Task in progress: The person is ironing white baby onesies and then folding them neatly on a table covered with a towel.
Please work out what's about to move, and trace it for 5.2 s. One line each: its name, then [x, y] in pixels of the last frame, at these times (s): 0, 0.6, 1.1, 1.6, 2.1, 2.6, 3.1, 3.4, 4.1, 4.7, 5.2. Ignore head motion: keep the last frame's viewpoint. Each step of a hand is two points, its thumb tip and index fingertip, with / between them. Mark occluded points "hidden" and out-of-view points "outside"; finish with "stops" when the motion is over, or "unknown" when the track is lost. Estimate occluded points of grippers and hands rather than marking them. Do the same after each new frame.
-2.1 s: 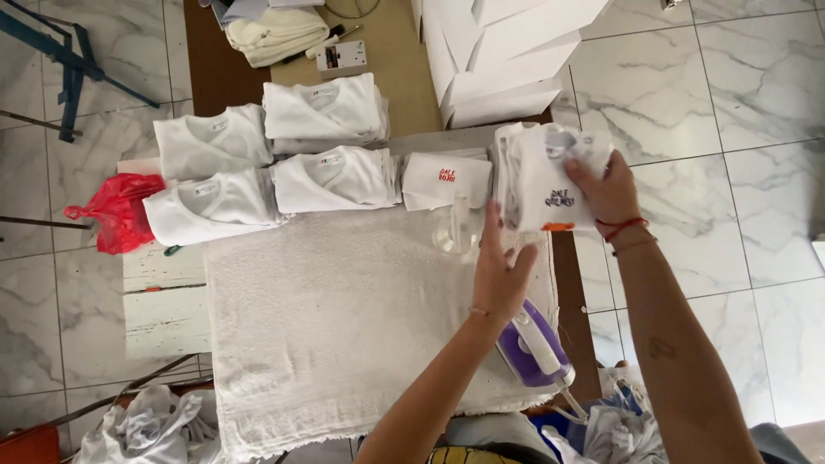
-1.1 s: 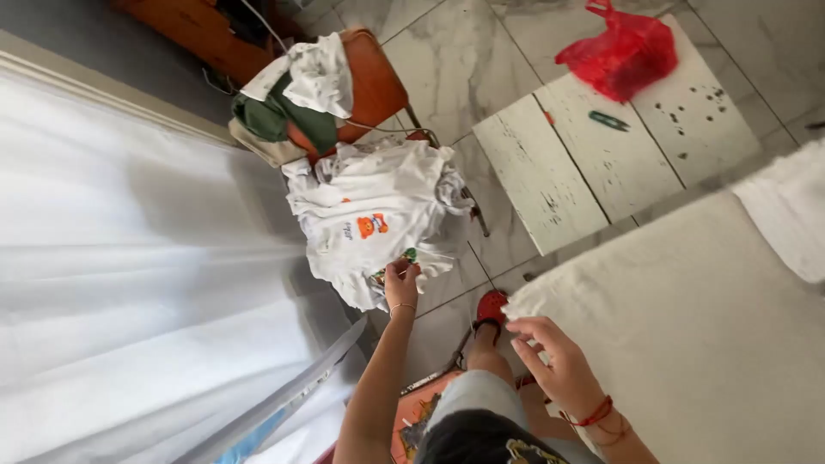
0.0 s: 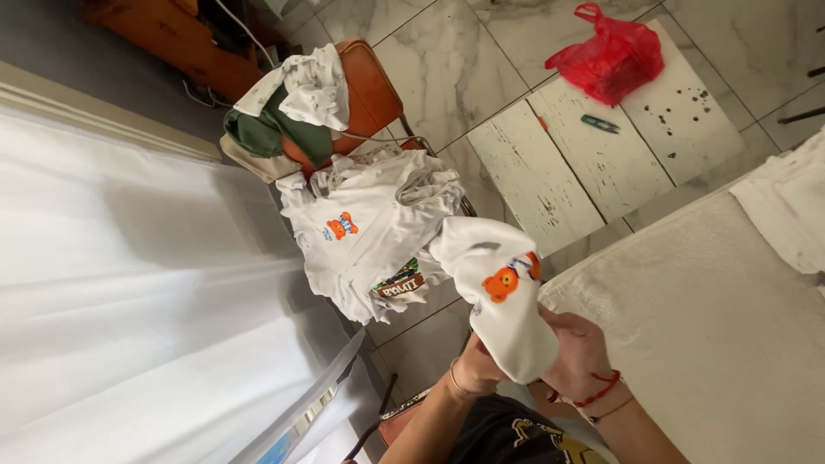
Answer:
white long-sleeved footed onesie with bear print: [503, 290] outside outside [747, 399] [725, 381] [736, 368] [733, 357] [729, 349] [707, 350] [701, 331] [696, 351]
purple and white iron: hidden hidden hidden outside outside [700, 444] [676, 390] [644, 334] [722, 403] [733, 346] [729, 343]
left hand: [495, 350]/[507, 295] [662, 333]/[668, 315] outside [552, 321]/[524, 302] [665, 294]/[654, 270] [668, 272]/[649, 255] [601, 295]/[581, 289] [578, 282]/[568, 281] [683, 261]/[677, 241] [708, 238]/[686, 233] [710, 239]/[693, 232]
right hand: [544, 307]/[508, 283] outside outside outside outside [685, 445]/[705, 422] [659, 390]/[680, 366] [627, 339]/[639, 308] [757, 404]/[771, 419] [752, 348]/[772, 341] [729, 337]/[741, 316]

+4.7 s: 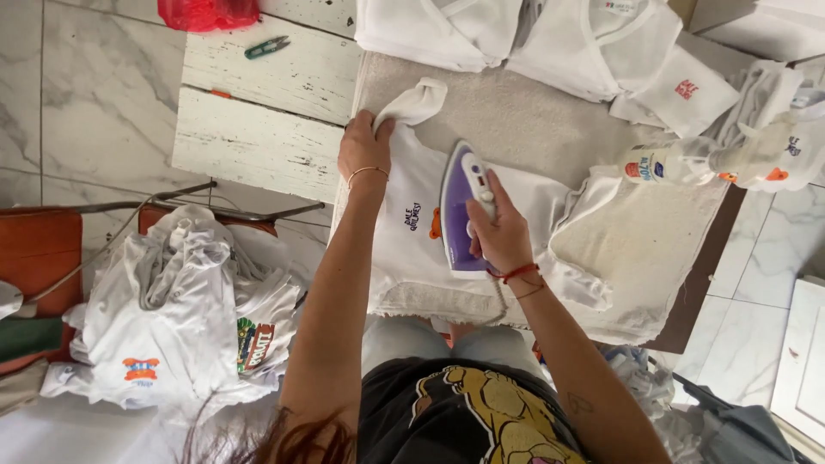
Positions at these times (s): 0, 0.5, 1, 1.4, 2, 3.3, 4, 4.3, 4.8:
white long-sleeved footed onesie with bear print: [445, 217] [457, 234] [439, 219] [469, 228] stops
purple and white iron: [470, 210] [457, 217] [471, 235] [397, 267] [630, 357] [736, 260] [724, 278] [717, 296] [717, 296]
clear spray bottle: [670, 164] [670, 164] [670, 164] [670, 164] [670, 164] [670, 164] [670, 164] [670, 164] [611, 357]
left hand: [395, 122]/[380, 129] [396, 121]/[385, 123] [346, 204]/[335, 198] [334, 284]/[336, 282] [484, 269]/[485, 266] [591, 242]/[586, 205] [511, 305]/[516, 306] [517, 316]/[522, 283] [468, 335]/[464, 332]
right hand: [476, 207]/[493, 179] [453, 216]/[453, 184] [464, 235]/[472, 200] [388, 290]/[368, 256] [616, 360]/[628, 330] [721, 262]/[720, 227] [714, 263]/[740, 236] [707, 155]/[782, 132] [575, 331]/[582, 313]

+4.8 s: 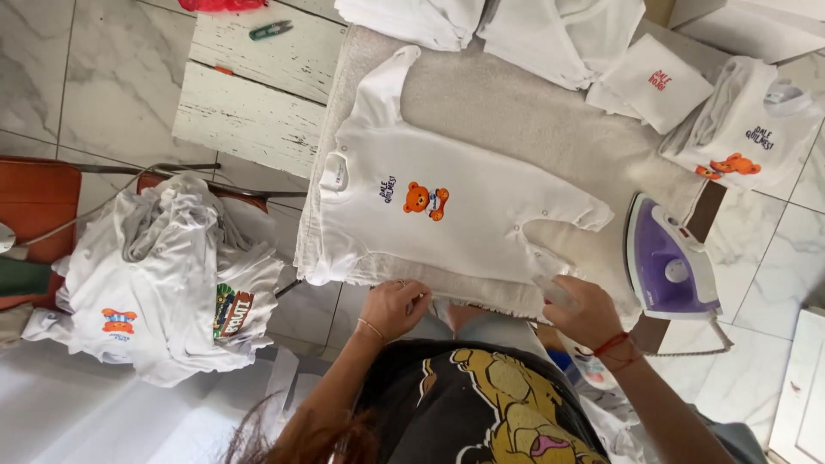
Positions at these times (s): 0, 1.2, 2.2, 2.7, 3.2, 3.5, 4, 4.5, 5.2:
white long-sleeved footed onesie with bear print: [449, 206] [449, 206] [449, 206] [449, 206] [451, 203] [466, 205] [481, 191] [462, 214] [459, 223]
purple and white iron: [668, 262] [660, 266] [495, 289] [547, 322] [669, 303] [678, 254] [683, 271] stops
clear spray bottle: [580, 342] [622, 151] stops
left hand: [431, 298]/[427, 295] [423, 269]/[417, 268] [403, 205]/[398, 172] [368, 143]/[351, 116] [385, 132]/[380, 132] [411, 163]/[415, 149] [402, 84]/[408, 79] [360, 244]/[372, 252] [410, 214]/[427, 209]
right hand: [539, 304]/[547, 288] [661, 263]/[693, 248] [485, 290]/[502, 260] [539, 320]/[555, 295] [673, 296]/[689, 281] [666, 240]/[694, 225] [632, 222]/[646, 211] [577, 292]/[572, 290] [589, 239]/[577, 210]

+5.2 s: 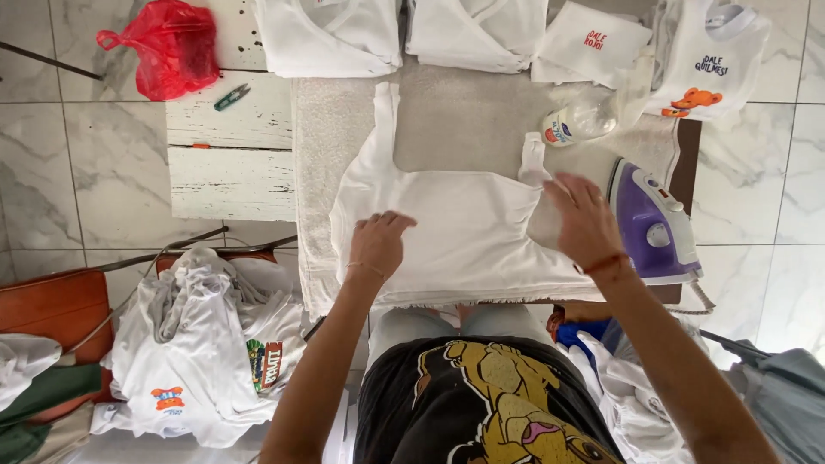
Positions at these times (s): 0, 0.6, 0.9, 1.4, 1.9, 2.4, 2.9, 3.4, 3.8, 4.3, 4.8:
purple and white iron: [651, 226] [651, 226] [644, 215] [481, 229] [422, 246] [393, 241] [396, 274] [543, 277] [695, 206] [683, 227] [685, 227]
left hand: [396, 237]/[411, 227] [447, 219]/[451, 188] [506, 262]/[506, 228] [509, 284]/[505, 284] [432, 289]/[425, 286] [334, 296]/[332, 304] [338, 308]/[336, 315] [337, 306]/[336, 312] [368, 319]/[354, 326] [364, 317]/[351, 333] [361, 317]/[347, 332]
right hand: [570, 217]/[549, 192] [602, 193]/[601, 172] [658, 210]/[695, 201] [494, 229]/[497, 197] [436, 248]/[423, 218] [389, 242]/[391, 211] [390, 290]/[377, 261] [530, 277]/[529, 246] [692, 237]/[747, 224] [647, 262]/[676, 253] [616, 250]/[612, 254]

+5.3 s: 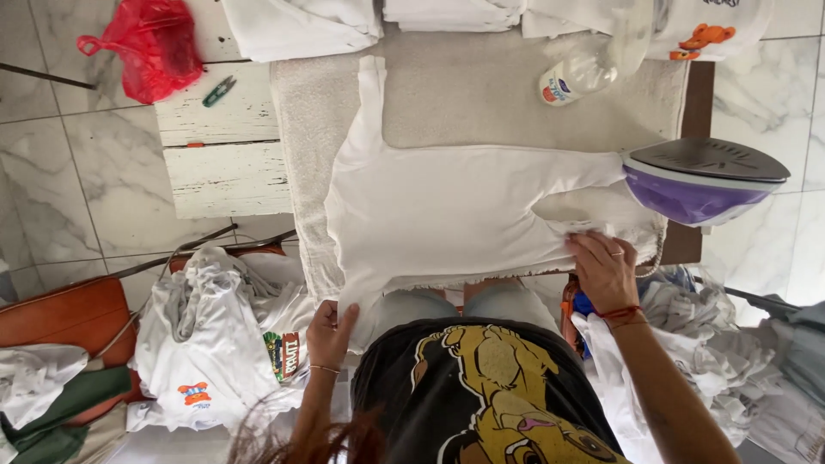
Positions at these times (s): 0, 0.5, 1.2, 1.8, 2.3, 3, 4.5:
white long-sleeved footed onesie with bear print: [441, 213] [444, 195] [438, 193] [442, 189] [442, 189] [442, 192] [462, 212]
left hand: [350, 306]/[343, 312] [350, 224]/[344, 227] [353, 254]/[341, 235] [384, 254]/[388, 224] [423, 262]/[409, 221] [345, 241]/[351, 242] [372, 212]/[372, 188]
right hand: [580, 253]/[568, 242] [574, 214]/[577, 207] [388, 235]/[398, 217] [412, 241]/[422, 217] [436, 233]/[435, 226] [423, 223]/[421, 225] [569, 174]/[566, 178]

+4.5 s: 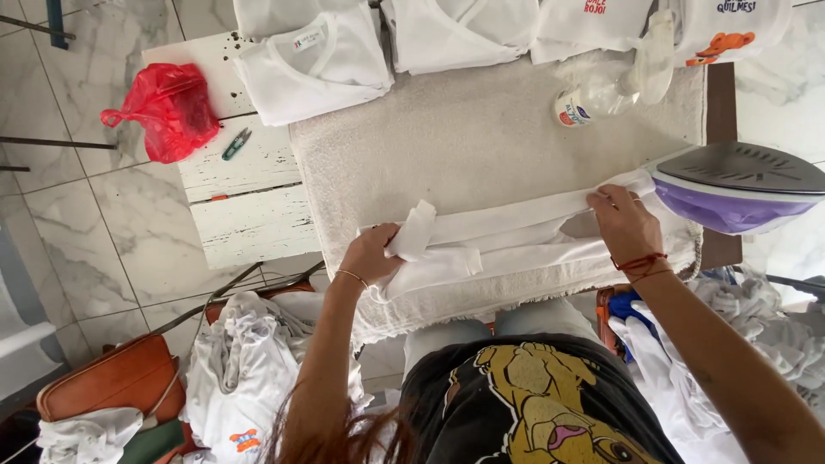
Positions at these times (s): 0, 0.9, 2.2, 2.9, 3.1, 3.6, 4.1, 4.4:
white long-sleeved footed onesie with bear print: [490, 241] [490, 241] [469, 239] [479, 243] [442, 251] [424, 261] [420, 257] [419, 256]
left hand: [405, 259]/[402, 235] [407, 231]/[398, 225] [526, 244]/[515, 245] [601, 192]/[603, 185] [523, 233]/[527, 215] [443, 257]/[422, 236] [416, 249]/[429, 244] [447, 248]/[433, 236]
right hand: [599, 199]/[595, 203] [449, 234]/[451, 214] [593, 237]/[584, 254] [601, 232]/[605, 243] [543, 255]/[551, 253] [475, 251]/[467, 236] [468, 255]/[457, 238] [456, 265]/[457, 246]

